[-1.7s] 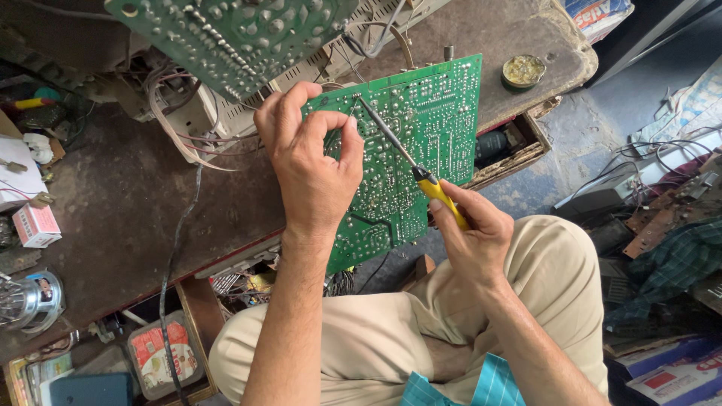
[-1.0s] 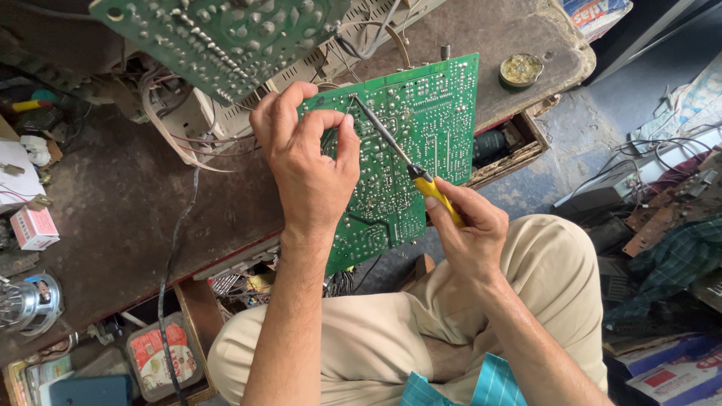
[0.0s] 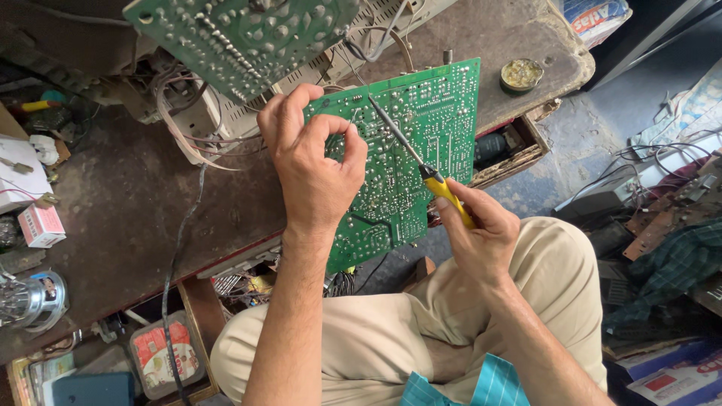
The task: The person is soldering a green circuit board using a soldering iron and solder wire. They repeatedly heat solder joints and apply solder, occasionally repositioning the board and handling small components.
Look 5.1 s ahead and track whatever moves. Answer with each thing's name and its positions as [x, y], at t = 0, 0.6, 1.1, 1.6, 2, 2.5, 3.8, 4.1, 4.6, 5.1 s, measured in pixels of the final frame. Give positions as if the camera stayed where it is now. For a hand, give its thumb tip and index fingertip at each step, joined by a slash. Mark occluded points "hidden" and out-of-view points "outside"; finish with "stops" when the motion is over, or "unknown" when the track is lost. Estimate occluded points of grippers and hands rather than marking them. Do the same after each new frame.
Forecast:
yellow-handled soldering iron: [426, 171] [419, 172] [476, 172] [441, 183] [452, 178] [462, 167] [462, 145] [458, 141] stops
coil of solder wire: [341, 134] [341, 136] [351, 179] [404, 252] [403, 256] [397, 243] [335, 134] stops
left hand: [348, 129]/[341, 134] [349, 131]/[342, 136] [357, 180]/[349, 181] [419, 245]/[413, 240] [427, 254]/[418, 243] [422, 242]/[410, 231] [347, 125]/[336, 123] stops
right hand: [443, 202]/[451, 182] [437, 201]/[443, 181] [473, 213]/[478, 190] [428, 239]/[433, 209] [434, 236]/[440, 206] [438, 230]/[449, 195] [485, 167]/[496, 150] [480, 163]/[490, 147] stops

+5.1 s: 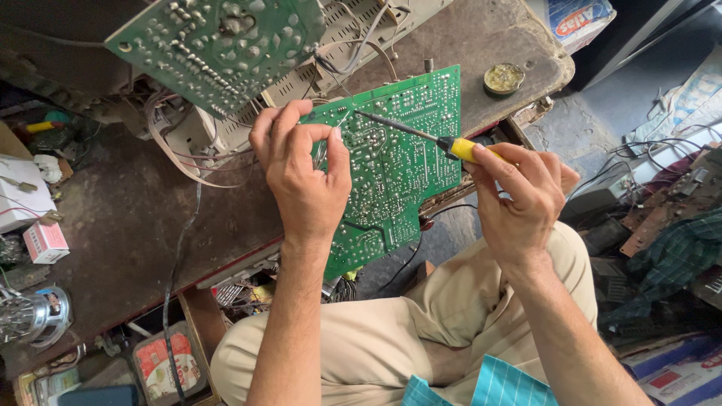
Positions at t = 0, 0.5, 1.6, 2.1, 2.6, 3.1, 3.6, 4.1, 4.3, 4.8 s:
yellow-handled soldering iron: [446, 143] [445, 143] [445, 146] [445, 145] [471, 139] [444, 171] [427, 168] [429, 169] [468, 153] [437, 178]
right hand: [469, 163]/[476, 147] [468, 168]/[474, 148] [468, 167]/[475, 151] [469, 167]/[475, 150] [488, 166]/[507, 145] [463, 203]/[475, 180] [450, 196]/[455, 173] [452, 198]/[460, 175] [483, 190]/[495, 169] [457, 212]/[468, 189]

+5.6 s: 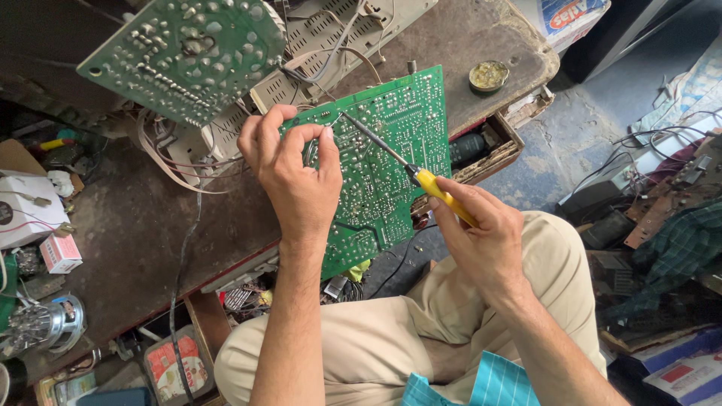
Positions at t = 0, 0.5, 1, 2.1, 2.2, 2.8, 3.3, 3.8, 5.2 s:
yellow-handled soldering iron: [413, 170] [412, 170] [416, 168] [417, 167] [415, 167] [417, 168] [420, 168] [416, 168] [429, 181]
right hand: [436, 201]/[439, 178] [436, 201]/[439, 178] [439, 202]/[440, 178] [440, 207]/[438, 184] [439, 208]/[438, 185] [442, 204]/[443, 183] [443, 205]/[443, 184] [439, 203]/[439, 181] [447, 214]/[455, 191]

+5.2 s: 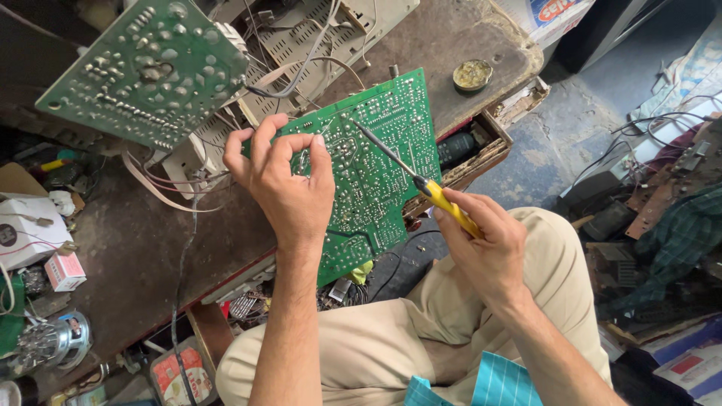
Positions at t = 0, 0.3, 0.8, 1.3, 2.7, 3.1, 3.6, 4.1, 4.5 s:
yellow-handled soldering iron: [421, 183] [406, 178] [402, 177] [410, 174] [407, 176] [405, 176] [454, 190] [467, 161] [474, 149]
left hand: [317, 143]/[310, 146] [318, 143]/[312, 147] [322, 143]/[313, 147] [327, 138]/[318, 141] [317, 144]/[311, 149] [318, 145]/[312, 149] [317, 141]/[310, 145] [369, 330]/[375, 326] [417, 322]/[432, 324]
right hand: [441, 214]/[447, 191] [428, 206]/[433, 184] [425, 206]/[428, 184] [431, 203]/[435, 179] [427, 206]/[432, 184] [426, 206]/[430, 183] [465, 224]/[473, 204] [470, 206]/[476, 180] [470, 208]/[469, 199]

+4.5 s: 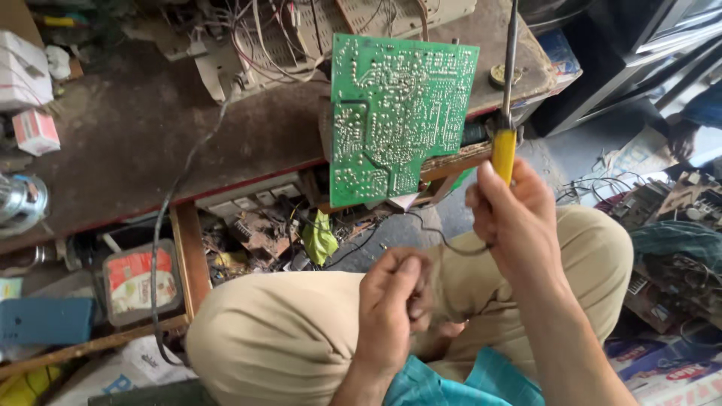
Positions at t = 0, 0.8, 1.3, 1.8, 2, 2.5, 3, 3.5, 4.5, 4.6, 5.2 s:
yellow-handled soldering iron: [504, 122] [478, 167] [467, 154] [442, 138] [444, 146] [466, 137] [460, 139] [444, 149] [440, 153] [439, 154] [449, 146]
coil of solder wire: hidden [430, 234] [435, 232] [409, 185] [407, 190] [402, 189] [398, 187] [398, 191] [408, 209] [408, 209] [408, 203]
left hand: [412, 263]/[424, 267] [444, 235]/[431, 224] [443, 223]/[452, 240] [413, 186]/[408, 192] [401, 176]/[399, 185] [392, 178]/[397, 174] [393, 178]/[393, 176] [392, 181]/[387, 180] [403, 196]/[392, 187] [405, 196]/[393, 187] [423, 212]/[410, 192]
right hand: [487, 169]/[483, 167] [453, 219]/[465, 195] [444, 207]/[453, 182] [421, 182]/[431, 162] [422, 187]/[430, 171] [436, 175]/[443, 163] [429, 181]/[438, 165] [415, 198]/[426, 171] [414, 201]/[419, 180] [413, 202]/[418, 181] [420, 204]/[427, 172]

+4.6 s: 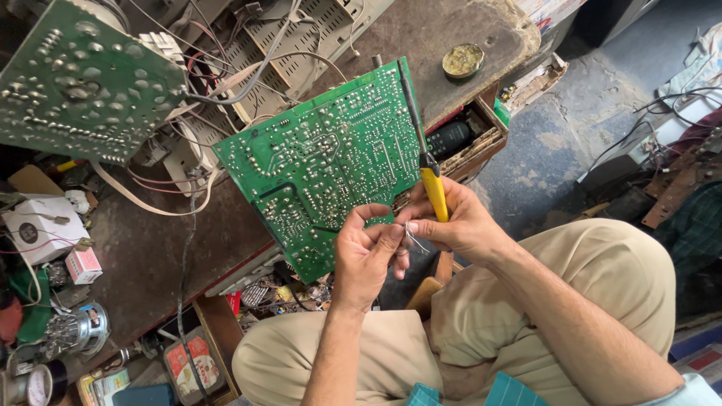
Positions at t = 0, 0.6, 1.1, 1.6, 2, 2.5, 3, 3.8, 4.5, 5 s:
yellow-handled soldering iron: [428, 161] [435, 151] [430, 156] [442, 152] [440, 147] [433, 155] [438, 148] [433, 159] [479, 153] [444, 201]
coil of solder wire: [410, 235] [404, 231] [406, 233] [397, 224] [395, 239] [374, 239] [374, 249] [380, 254] [319, 298] [323, 303]
left hand: [398, 226]/[388, 212] [419, 242]/[406, 216] [412, 234]/[405, 233] [407, 224]/[404, 226] [409, 233]/[405, 235] [389, 232]/[385, 235] [383, 241]/[384, 244] [384, 251]/[383, 254] [317, 291]/[317, 282] [316, 291]/[314, 279]
right hand: [412, 225]/[414, 198] [419, 227]/[419, 188] [424, 231]/[420, 190] [420, 217]/[426, 185] [420, 217]/[426, 185] [421, 221]/[424, 195] [416, 213]/[426, 186] [412, 225]/[421, 195] [437, 203]/[458, 188] [409, 232]/[429, 220]

